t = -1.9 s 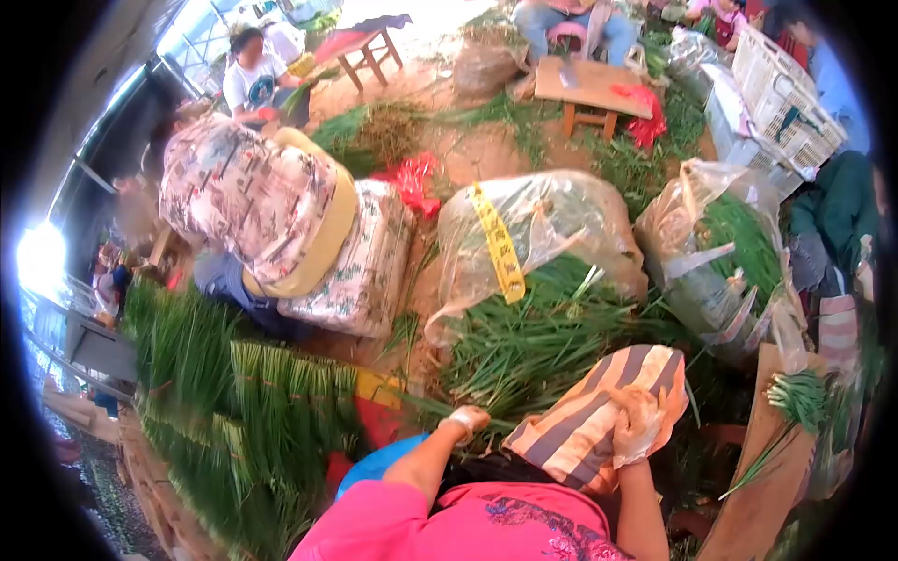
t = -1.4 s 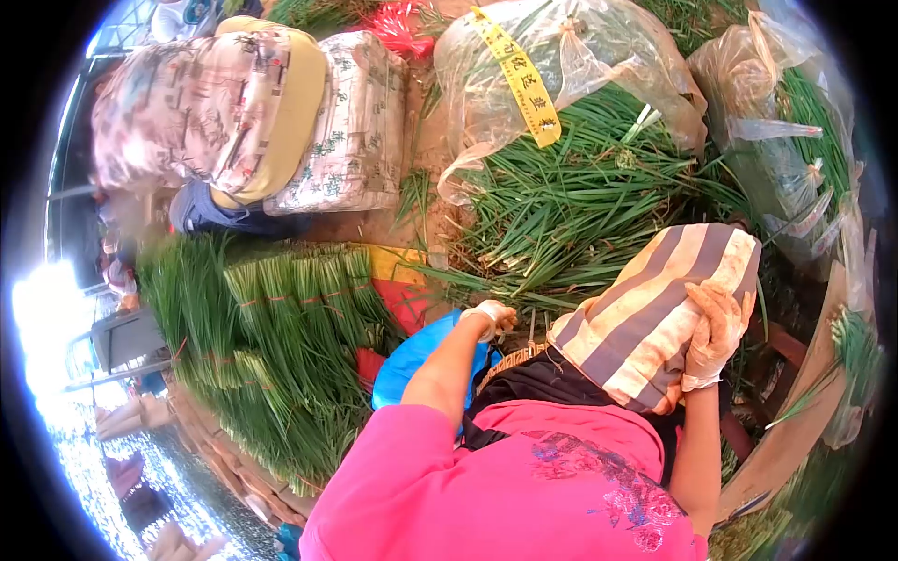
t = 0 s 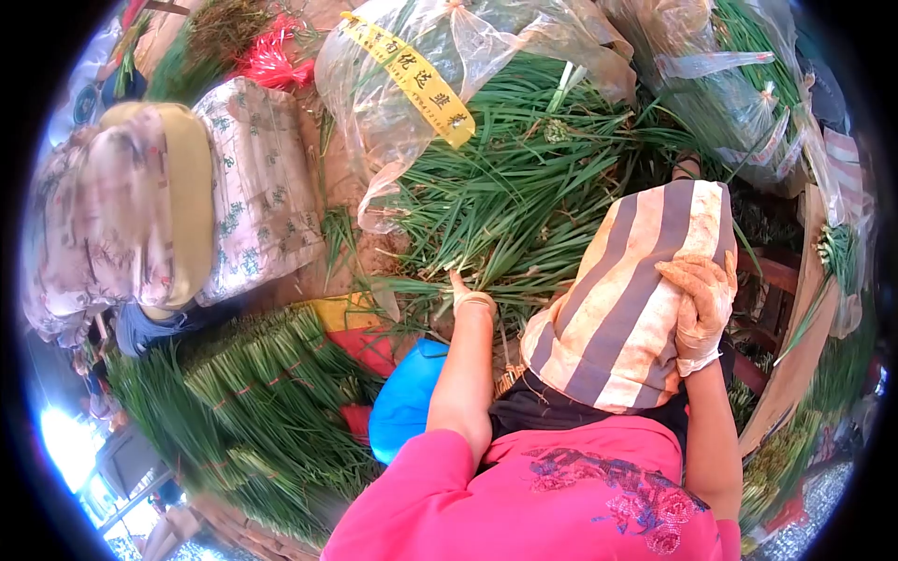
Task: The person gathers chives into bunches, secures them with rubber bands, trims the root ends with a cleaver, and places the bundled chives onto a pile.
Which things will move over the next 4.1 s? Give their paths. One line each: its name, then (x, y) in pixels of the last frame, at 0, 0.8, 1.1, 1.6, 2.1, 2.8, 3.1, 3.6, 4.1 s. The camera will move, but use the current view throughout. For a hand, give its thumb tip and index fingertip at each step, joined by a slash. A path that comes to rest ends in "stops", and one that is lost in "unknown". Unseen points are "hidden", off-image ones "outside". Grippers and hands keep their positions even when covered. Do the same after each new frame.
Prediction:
large bunch of chives: (498, 231) (516, 159) (505, 192) (465, 227) (452, 206) (453, 112) (444, 126) (470, 121) (522, 92)
left hand: (446, 274)/(470, 271) (422, 212)/(454, 220) (421, 227)/(457, 235) (438, 262)/(454, 251) (434, 269)/(450, 248) (424, 227)/(459, 212) (422, 238)/(447, 229) (400, 229)/(409, 222) (457, 142)/(472, 116)
right hand: (684, 290)/(667, 268) (689, 289)/(673, 272) (689, 296)/(672, 272) (545, 221)/(516, 201) (496, 222)/(484, 206) (498, 239)/(478, 189) (505, 217)/(498, 190) (531, 185)/(526, 139) (533, 197)/(524, 123)

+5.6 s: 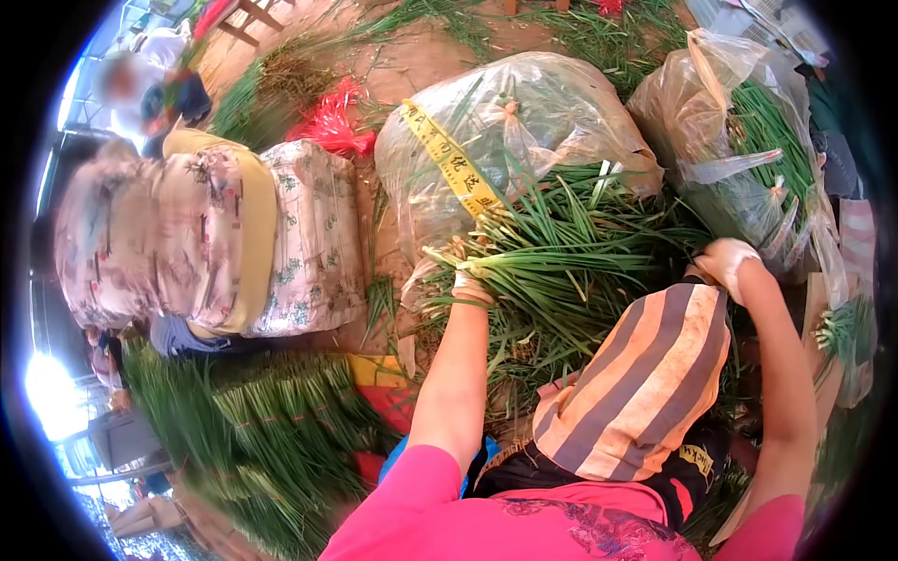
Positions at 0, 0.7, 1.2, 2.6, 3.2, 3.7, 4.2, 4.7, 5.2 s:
large bunch of chives: (547, 266) (536, 284) (543, 274) (547, 275) (562, 256) (641, 254) (751, 275) hidden hidden
left hand: (455, 239)/(487, 228) (462, 242)/(496, 229) (461, 241)/(497, 227) (469, 258)/(508, 243) (438, 256)/(467, 247) (644, 331)/(631, 219) (712, 321)/(739, 225) (554, 338)/(546, 305) unknown
right hand: (716, 282)/(710, 267) (581, 211)/(565, 193) (564, 226)/(571, 206) (527, 320)/(532, 259) (585, 257)/(598, 216) (667, 268)/(677, 213) (782, 250)/(786, 214) unknown

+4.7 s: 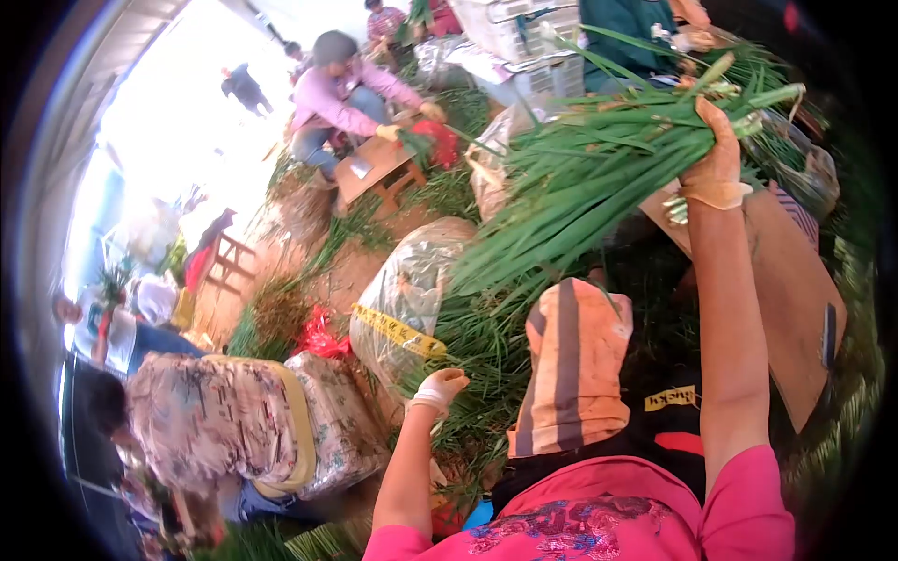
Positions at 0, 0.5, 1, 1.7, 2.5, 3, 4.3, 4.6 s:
large bunch of chives: (610, 168) (531, 309) (400, 357) (407, 432) hidden hidden (759, 330) (760, 335)
left hand: (468, 380)/(462, 369) (471, 295)/(567, 261) (384, 371)/(423, 346) (395, 435)/(417, 419) unknown
right hand: (698, 102)/(679, 84) (502, 337)/(502, 277) (447, 406)/(396, 388) (423, 469)/(434, 457) (450, 429)/(459, 406) (422, 367)/(420, 359) (769, 381)/(770, 378) (754, 382)/(753, 377)

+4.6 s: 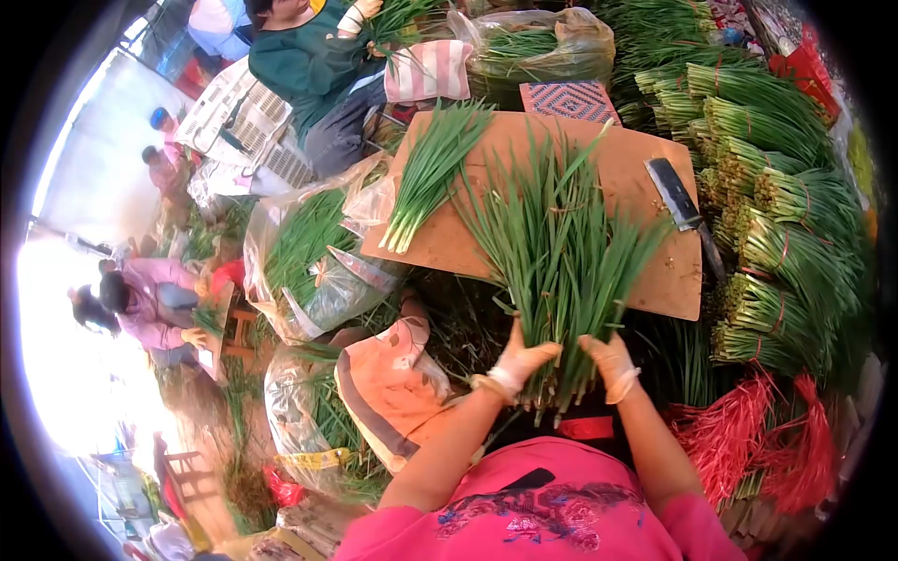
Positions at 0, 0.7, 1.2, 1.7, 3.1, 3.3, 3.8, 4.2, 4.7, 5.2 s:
large bunch of chives: (564, 280) (553, 289) (557, 292) (551, 283) (510, 223) (521, 87) (554, 105) (552, 111) (541, 129) (363, 297)
left hand: (543, 333)/(534, 308) (531, 336)/(526, 319) (496, 352)/(508, 337) (535, 327)/(540, 315) (510, 280)/(509, 246) (525, 195)/(519, 136) (547, 142)/(550, 106) (554, 129)/(560, 99) (500, 236)/(462, 149) (355, 306)/(379, 202)
right hand: (582, 336)/(588, 321) (601, 340)/(593, 325) (631, 332)/(614, 325) (562, 338)/(565, 324) (524, 280)/(522, 255) (553, 191)/(555, 141) (579, 139)/(578, 82) (514, 73)/(515, 72) (507, 63)/(499, 66) (269, 293)/(293, 205)

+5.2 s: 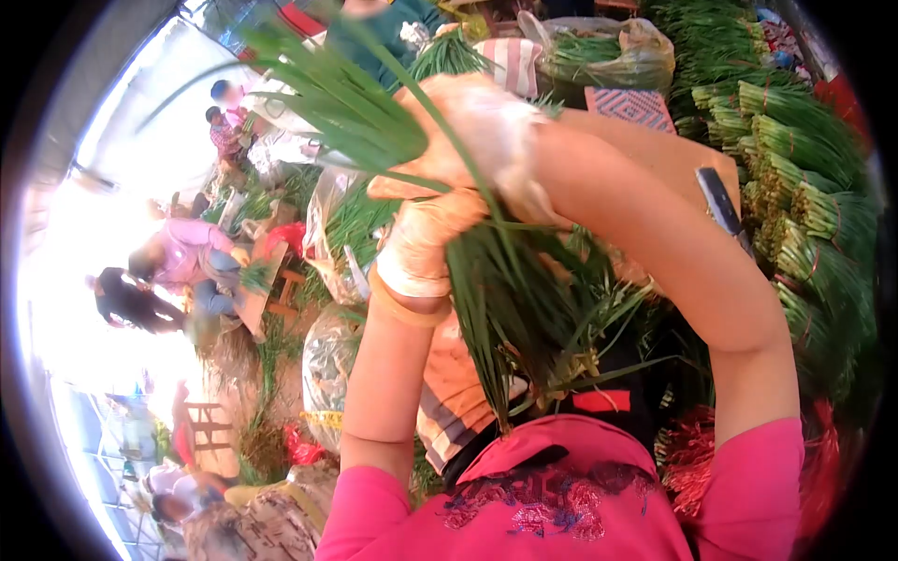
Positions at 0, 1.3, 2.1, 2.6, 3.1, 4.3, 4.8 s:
large bunch of chives: (463, 210) (387, 416) (330, 420) (420, 427) (421, 414) (421, 405) (420, 401)
left hand: (468, 200)/(483, 144) (315, 437)/(321, 423) (313, 420)/(314, 411) (332, 436)/(341, 422) (351, 440)/(363, 426) stops
right hand: (385, 194)/(410, 137) (487, 298)/(486, 306) (390, 379)/(370, 361) (494, 405)/(497, 407) (621, 265)/(606, 283) (445, 406)/(458, 415) (550, 316)/(541, 300)

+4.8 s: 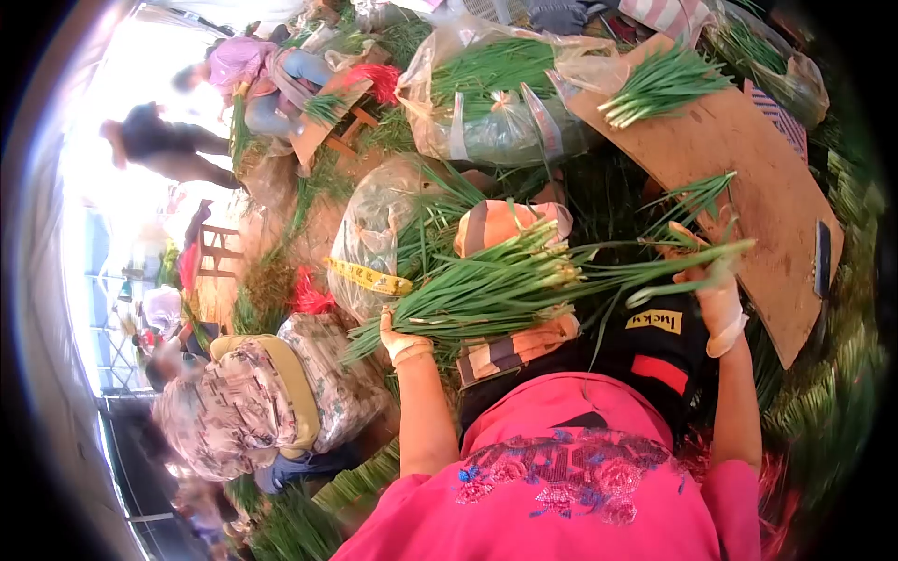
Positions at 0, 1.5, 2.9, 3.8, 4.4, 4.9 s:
large bunch of chives: (477, 290) (436, 299) (489, 300) (480, 296) (461, 308) (465, 304)
few loose chive stalks: (695, 196) (695, 196) (695, 196) (812, 193) (764, 232) (764, 232)
left hand: (384, 310)/(398, 294) (368, 288)/(375, 279) (390, 313)/(407, 296) (389, 317)/(402, 300) (368, 309)/(387, 291) (375, 318)/(389, 305)
right hand: (691, 266)/(684, 244) (464, 132)/(465, 134) (796, 134)/(790, 129) (784, 199)/(769, 168) (550, 242)/(541, 238) (568, 259)/(567, 261)

